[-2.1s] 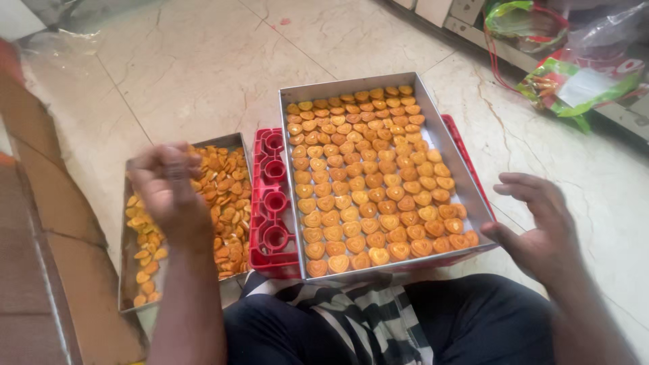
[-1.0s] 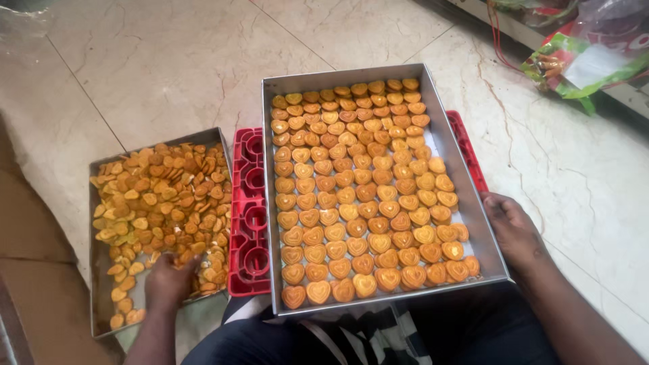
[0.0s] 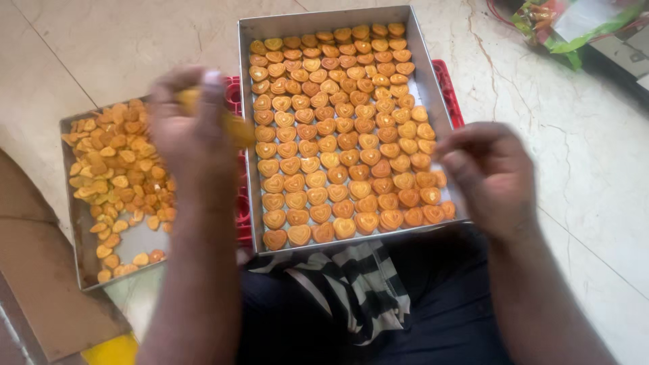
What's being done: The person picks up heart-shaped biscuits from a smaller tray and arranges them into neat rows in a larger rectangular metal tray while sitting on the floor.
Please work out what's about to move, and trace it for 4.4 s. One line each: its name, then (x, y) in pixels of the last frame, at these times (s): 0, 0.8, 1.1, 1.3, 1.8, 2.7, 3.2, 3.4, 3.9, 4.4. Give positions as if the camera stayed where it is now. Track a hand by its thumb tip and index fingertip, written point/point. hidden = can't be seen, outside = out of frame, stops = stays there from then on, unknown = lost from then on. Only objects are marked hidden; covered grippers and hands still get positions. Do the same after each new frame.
handful of heart-shaped biscuits: (195, 103) (352, 172) (356, 174) (358, 175) (361, 178) (400, 182) (386, 197) (384, 196) (383, 193) (343, 175)
heart-shaped biscuit: hidden (355, 140) (359, 141) (362, 142) (365, 144) (435, 188) (446, 198) (444, 194) hidden hidden
left hand: (217, 91)/(206, 88) (344, 134)/(343, 138) (348, 134)/(347, 138) (350, 136)/(350, 140) (354, 140)/(354, 141) (431, 177)/(427, 177) (400, 153)/(397, 160) (398, 150)/(397, 158) (393, 148)/(392, 156) (331, 130)/(334, 140)
right hand: (452, 162)/(460, 146) (432, 177)/(435, 164) (425, 208)/(418, 200) (426, 209)/(417, 202) (422, 215)/(414, 207) (428, 199)/(425, 175) (447, 201)/(445, 191) (450, 206)/(446, 198) (453, 208)/(450, 204) (364, 205)/(363, 172)

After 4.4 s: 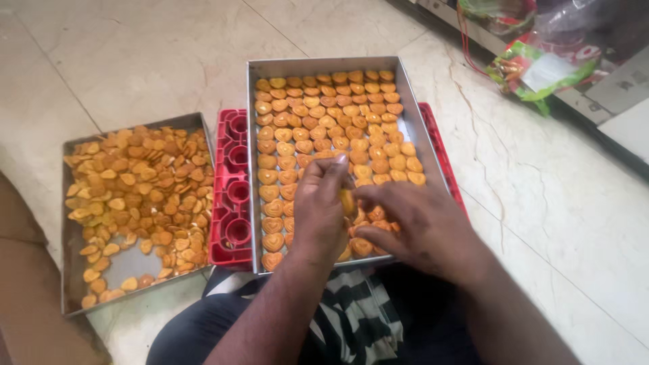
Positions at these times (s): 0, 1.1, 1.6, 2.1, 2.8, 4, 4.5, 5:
handful of heart-shaped biscuits: (347, 201) (243, 190) (246, 188) (246, 189) (249, 188) hidden (174, 170) (192, 174)
heart-shaped biscuit: hidden (315, 209) (289, 212) (280, 204) hidden hidden hidden hidden
left hand: (337, 158)/(340, 168) (222, 153)/(231, 163) (222, 151)/(235, 159) (227, 152)/(237, 158) (233, 152)/(240, 158) (284, 169)/(284, 181) (121, 154)/(167, 142) (267, 176)/(304, 160)
right hand: (366, 229)/(366, 198) (320, 212)/(309, 194) (295, 215)/(297, 211) (295, 223)/(295, 212) (284, 235)/(281, 224) (311, 191)/(314, 183) (299, 205)/(304, 193) (293, 208)/(293, 181)

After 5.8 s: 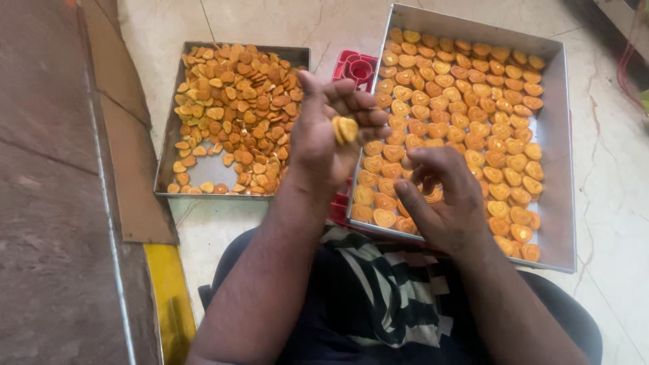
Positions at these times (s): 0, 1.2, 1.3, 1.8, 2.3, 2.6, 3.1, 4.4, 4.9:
handful of heart-shaped biscuits: (345, 130) hidden hidden hidden (370, 142) hidden hidden hidden hidden
heart-shaped biscuit: hidden (400, 178) (395, 176) (388, 191) (389, 187) hidden hidden hidden hidden
heart-shaped biscuit: hidden hidden hidden hidden hidden (394, 170) (432, 168) (411, 187) (412, 187)
left hand: (296, 77)/(354, 90) (402, 108)/(394, 129) (385, 100)/(382, 120) (380, 99)/(376, 115) (359, 89)/(377, 110) (358, 105)/(404, 117) (401, 108)/(407, 114) (248, 127)/(233, 127) (276, 186)/(254, 166)
right hand: (399, 181)/(412, 153) (403, 180)/(402, 170) (400, 184)/(401, 173) (395, 198)/(397, 195) (395, 194)/(398, 182) (399, 187)/(403, 160) (430, 171)/(437, 153) (417, 194)/(422, 189) (411, 189)/(424, 190)

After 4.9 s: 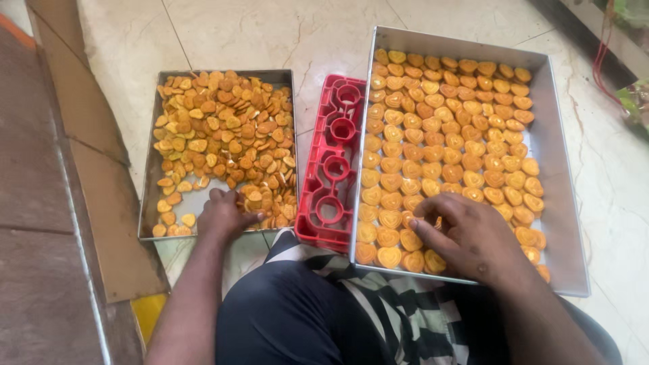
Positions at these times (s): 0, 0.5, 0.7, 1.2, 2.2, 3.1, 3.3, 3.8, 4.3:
handful of heart-shaped biscuits: (246, 200) (206, 203) (200, 206) (240, 144) hidden hidden hidden (399, 188) hidden
heart-shaped biscuit: hidden hidden hidden hidden (485, 189) (438, 242) (435, 244) (433, 248) hidden
left hand: (265, 218)/(240, 197) (203, 184)/(194, 183) (192, 194)/(183, 188) (257, 144)/(248, 140) (438, 186)/(427, 175) (418, 161)/(408, 160) (417, 161)/(407, 160) (392, 135)/(408, 155) (475, 202)/(451, 169)
right hand: (409, 223)/(421, 219) (411, 224)/(418, 218) (412, 223)/(418, 218) (411, 227)/(418, 219) (498, 190)/(488, 173) (446, 247)/(445, 238) (445, 248)/(441, 240) (440, 244)/(442, 237) (456, 228)/(457, 198)

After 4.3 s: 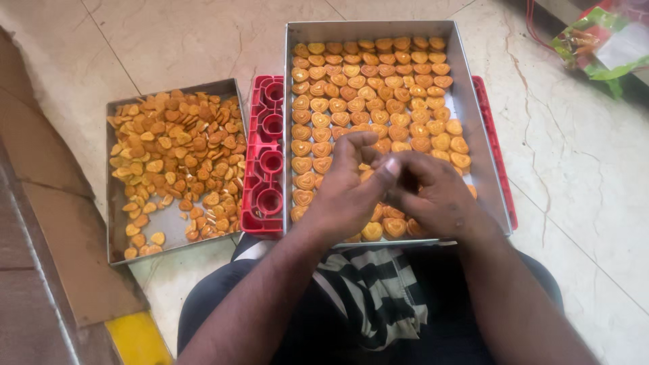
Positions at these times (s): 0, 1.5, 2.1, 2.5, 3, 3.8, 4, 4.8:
heart-shaped biscuit: hidden (396, 171) (390, 206) (389, 208) hidden hidden hidden hidden
left hand: (386, 161)/(369, 136) (388, 171)/(388, 178) (358, 148)/(355, 154) (350, 140)/(350, 150) (349, 145)/(363, 147) (377, 165)/(375, 168) (376, 164)/(374, 167) (326, 130)/(357, 148)
right hand: (379, 189)/(379, 162) (393, 178)/(396, 164) (399, 208)/(398, 198) (402, 210)/(399, 199) (367, 196)/(368, 173) (425, 195)/(422, 186) (424, 200)/(417, 192) (379, 212)/(378, 192)

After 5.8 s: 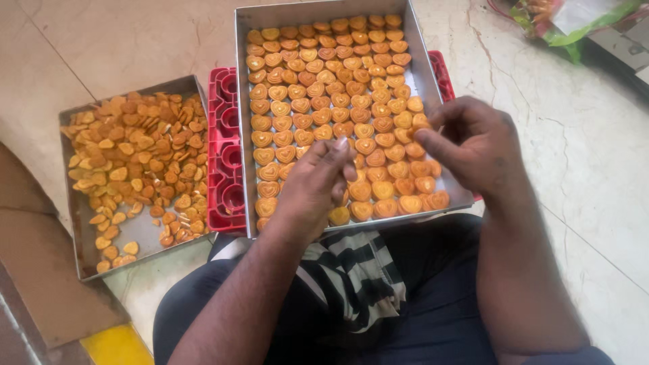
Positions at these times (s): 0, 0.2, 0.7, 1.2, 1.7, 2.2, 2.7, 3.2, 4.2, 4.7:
heart-shaped biscuit: (421, 128) (426, 136) (405, 176) (404, 176) hidden hidden hidden hidden hidden hidden
left hand: (344, 144)/(355, 157) (342, 145)/(349, 155) (345, 148)/(346, 160) (340, 145)/(342, 154) (305, 137)/(344, 135) (317, 142)/(348, 130) (348, 144)/(351, 143) (353, 147)/(353, 145) (351, 149)/(351, 148) (352, 152)/(352, 152)
right hand: (418, 138)/(427, 129) (433, 140)/(427, 122) (414, 181)/(413, 177) (414, 186)/(413, 181) (347, 196)/(342, 169) (430, 147)/(432, 146) (443, 150)/(441, 145) (441, 145)/(440, 144) (447, 162)/(439, 139) (441, 164)/(441, 155)

